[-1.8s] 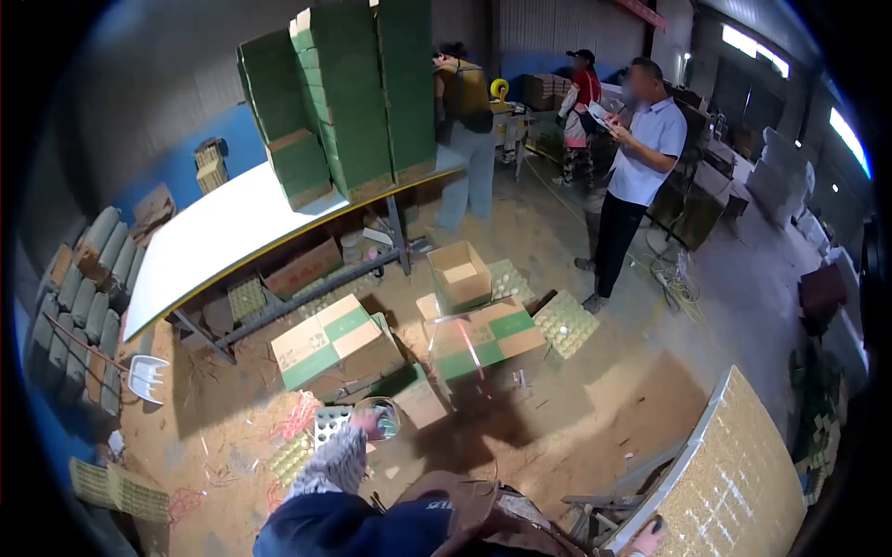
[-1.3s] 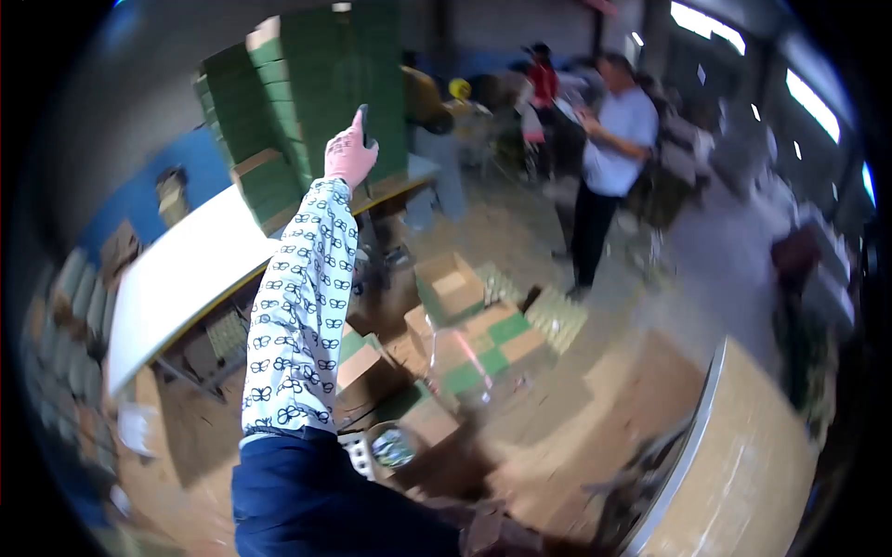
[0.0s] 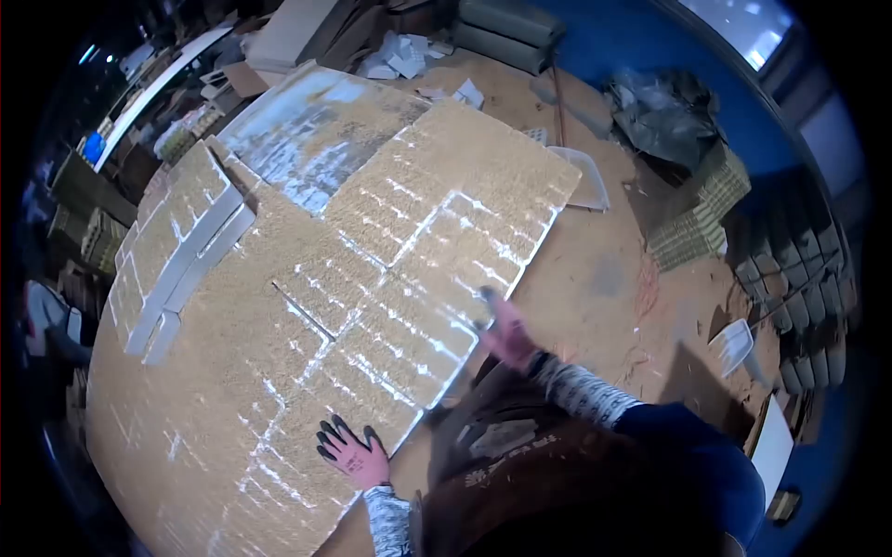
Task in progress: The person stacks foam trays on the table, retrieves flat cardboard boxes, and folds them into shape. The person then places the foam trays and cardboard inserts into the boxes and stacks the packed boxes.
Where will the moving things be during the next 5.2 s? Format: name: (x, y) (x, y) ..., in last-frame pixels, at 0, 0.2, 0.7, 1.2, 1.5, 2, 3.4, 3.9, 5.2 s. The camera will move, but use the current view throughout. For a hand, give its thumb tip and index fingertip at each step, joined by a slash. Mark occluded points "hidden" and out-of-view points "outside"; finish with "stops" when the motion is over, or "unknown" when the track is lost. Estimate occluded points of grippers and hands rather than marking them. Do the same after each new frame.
white foam tray filled with husks: (481, 237) (481, 237) (494, 227) (496, 211) (498, 223) (309, 323) (218, 373) stops
white foam tray filled with husks: (397, 178) (397, 178) (397, 178) (397, 178) (397, 178) (397, 178) (408, 159) (408, 156) (197, 368)
left hand: (367, 430)/(333, 418) (360, 429)/(329, 417) (486, 325)/(476, 325) (518, 262)/(492, 274) (533, 275)/(513, 281) (274, 422)/(278, 421) (390, 210)/(380, 242) (396, 166)/(368, 203) (446, 350)/(425, 355)
right hand: (479, 328)/(488, 293) (560, 213)/(564, 198) (560, 150)/(553, 144) (564, 156)/(551, 163) (573, 146)/(558, 159) (397, 241)/(380, 224) (488, 116)/(480, 119) (500, 111)/(491, 122) (355, 254)/(356, 232)

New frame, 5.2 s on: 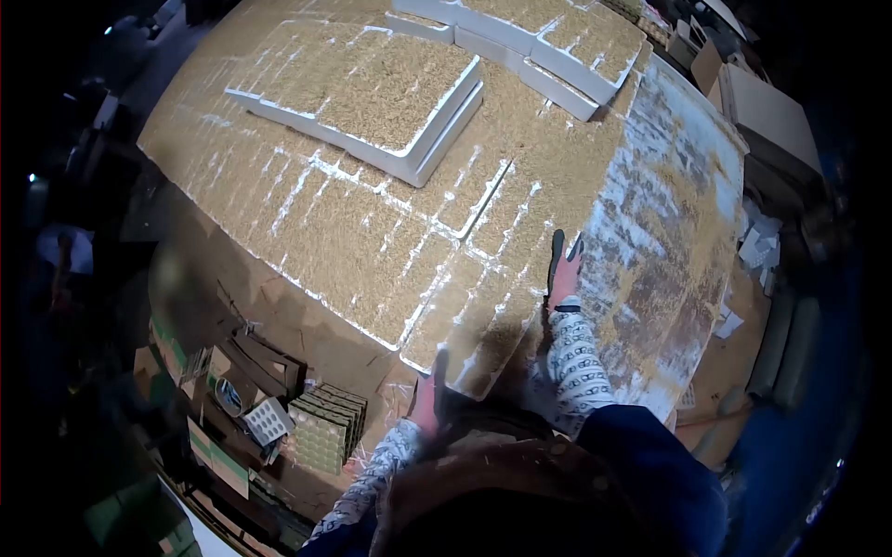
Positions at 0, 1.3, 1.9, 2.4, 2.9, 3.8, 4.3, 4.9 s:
white foam tray filled with husks: (467, 317) (304, 64) (300, 56) stops
white foam tray filled with husks: (523, 216) hidden (572, 152) (524, 134) (345, 73) hidden hidden hidden
white foam tray filled with husks: hidden hidden hidden (197, 141) (197, 141) (197, 141) (190, 143) (177, 136)
left hand: (457, 379)/(451, 351) (210, 99)/(221, 101) (256, 246)/(260, 236) (261, 256)/(272, 249) (202, 298)/(212, 292) (140, 219)/(140, 212) (142, 129)/(149, 127) (134, 129)/(140, 123)
right hand: (557, 243)/(581, 239) (440, 31)/(458, 43) (596, 178)/(599, 165) (560, 179)/(558, 161) (426, 88)/(455, 88) (141, 181)/(141, 185) (161, 161)/(161, 163) (153, 162)/(164, 161)

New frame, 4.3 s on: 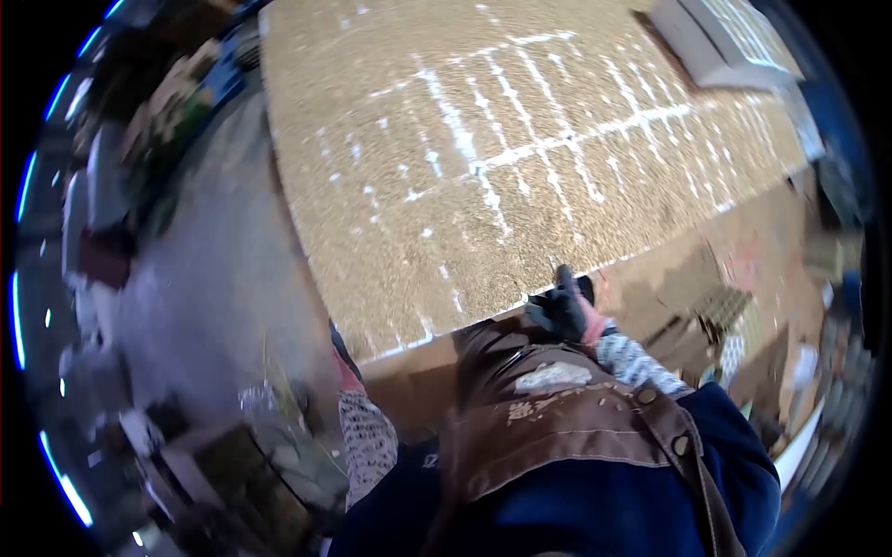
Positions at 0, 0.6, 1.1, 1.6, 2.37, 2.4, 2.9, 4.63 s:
white foam tray filled with husks: (432, 265) (431, 262) (441, 271) (648, 178) (745, 129) stops
white foam tray filled with husks: (390, 146) (390, 146) (390, 146) (390, 146) (390, 146) (390, 146) (396, 156) (756, 128)
left hand: (327, 336)/(331, 320) (342, 343)/(329, 324) (335, 362)/(333, 343) (547, 268)/(521, 228) (718, 152)/(699, 121) (685, 149)/(663, 117) (303, 254)/(293, 248) (748, 172)/(712, 134)
right hand: (560, 275)/(539, 288) (578, 281)/(562, 269) (548, 302)/(549, 280) (730, 230)/(751, 207) (790, 131)/(785, 133) (778, 127)/(770, 128) (511, 166)/(516, 140) (796, 163)/(803, 152)

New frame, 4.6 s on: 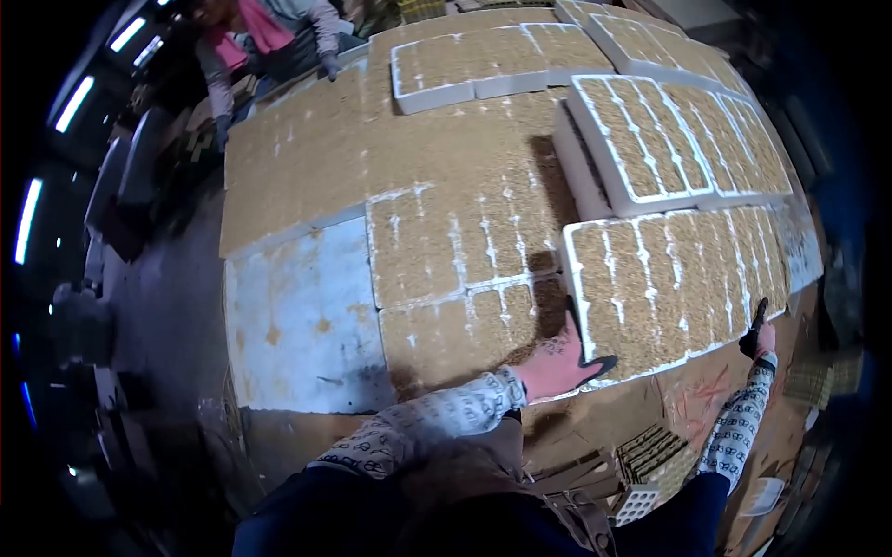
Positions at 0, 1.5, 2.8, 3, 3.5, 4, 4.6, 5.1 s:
white foam tray filled with husks: (676, 285) (569, 272) stops
white foam tray filled with husks: (300, 188) (284, 191) (673, 265) (638, 287) stops
small white foam tray with husks: (446, 237) (446, 237) (446, 237) (446, 237) (409, 233) (490, 176) (475, 167) (475, 167)
small white foam tray with husks: (453, 341) (453, 341) (453, 341) (453, 341) (417, 354) (572, 363) (697, 205) (697, 205)
small white foam tray with husks: (432, 156) (432, 156) (432, 156) (432, 156) (432, 156) (432, 156) (399, 160) (414, 142)
left hand: (600, 362)/(565, 308) (205, 251)/(209, 246) (570, 356)/(565, 289) (405, 255)/(407, 234) (369, 262)/(356, 235) (452, 199)/(447, 182) (371, 170)/(363, 160) (361, 176)/(367, 162)
right hand: (749, 320)/(765, 303) (321, 184)/(324, 185) (779, 298)/(759, 302) (691, 378)/(675, 375) (422, 398)/(438, 395) (591, 491)/(609, 464) (766, 297)/(750, 303) (734, 473)/(727, 456)

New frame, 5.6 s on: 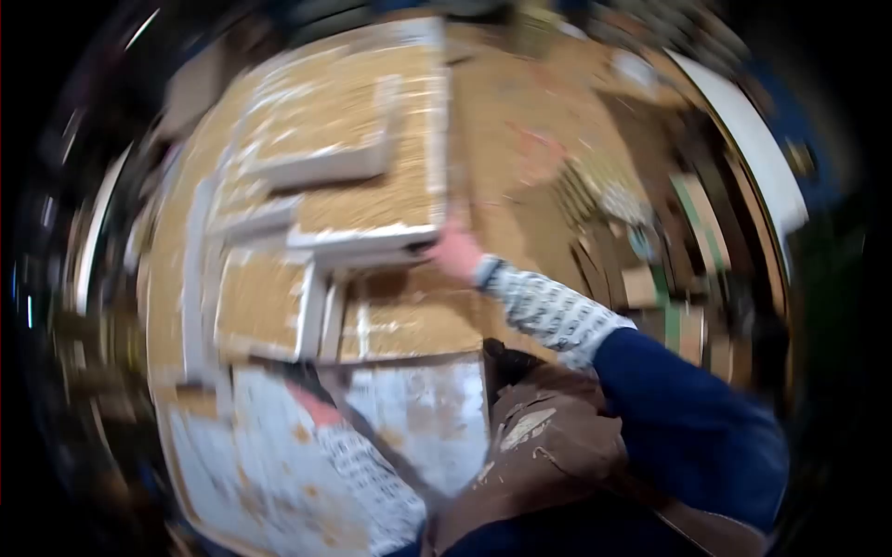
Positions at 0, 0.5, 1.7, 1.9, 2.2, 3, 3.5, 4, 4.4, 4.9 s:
left hand: (295, 364)/(291, 350) (532, 387)/(533, 371) (691, 344)/(685, 341) (685, 347)/(679, 344) (677, 361)/(671, 359) (648, 370)/(644, 361) (643, 358)/(642, 357) (670, 356)/(681, 349) (692, 344)/(697, 347) (703, 302)/(697, 307)
right hand: (418, 258)/(434, 233) (633, 421)/(635, 425) (625, 455)/(623, 456) (621, 459)/(617, 462) (572, 443)/(572, 447) (550, 452)/(553, 456) (550, 450)/(550, 451) (594, 452)/(588, 443) (671, 420)/(668, 428) (666, 428)/(661, 426)

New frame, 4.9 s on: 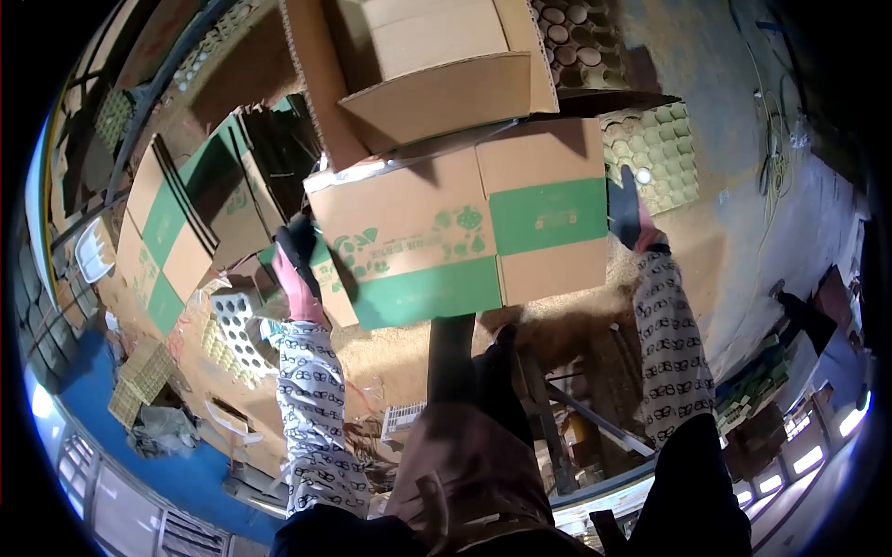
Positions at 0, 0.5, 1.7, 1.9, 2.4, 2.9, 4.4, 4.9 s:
bundle of flat green and brown cardboard boxes: (460, 230) (473, 276) (564, 463) (600, 514) outside (605, 536) outside hidden
white plastic strap: (369, 167) (456, 242) (584, 420) (650, 499) outside (567, 552) outside (507, 529)
red plastic strap: hidden hidden hidden hidden hidden (637, 507) hidden (350, 456)
left hand: (284, 228)/(303, 215) (338, 251)/(357, 241) (503, 431)/(500, 408) (618, 513)/(615, 490) (686, 547)/(683, 536) (668, 504)/(668, 490) (345, 471)/(342, 476) (341, 453)/(336, 450)
right hand: (613, 186)/(602, 178) (609, 263)/(596, 250) (612, 494)/(606, 476) (575, 535)/(576, 520) outside (578, 549)/(585, 552) (610, 546)/(619, 541) (557, 517)/(572, 501)

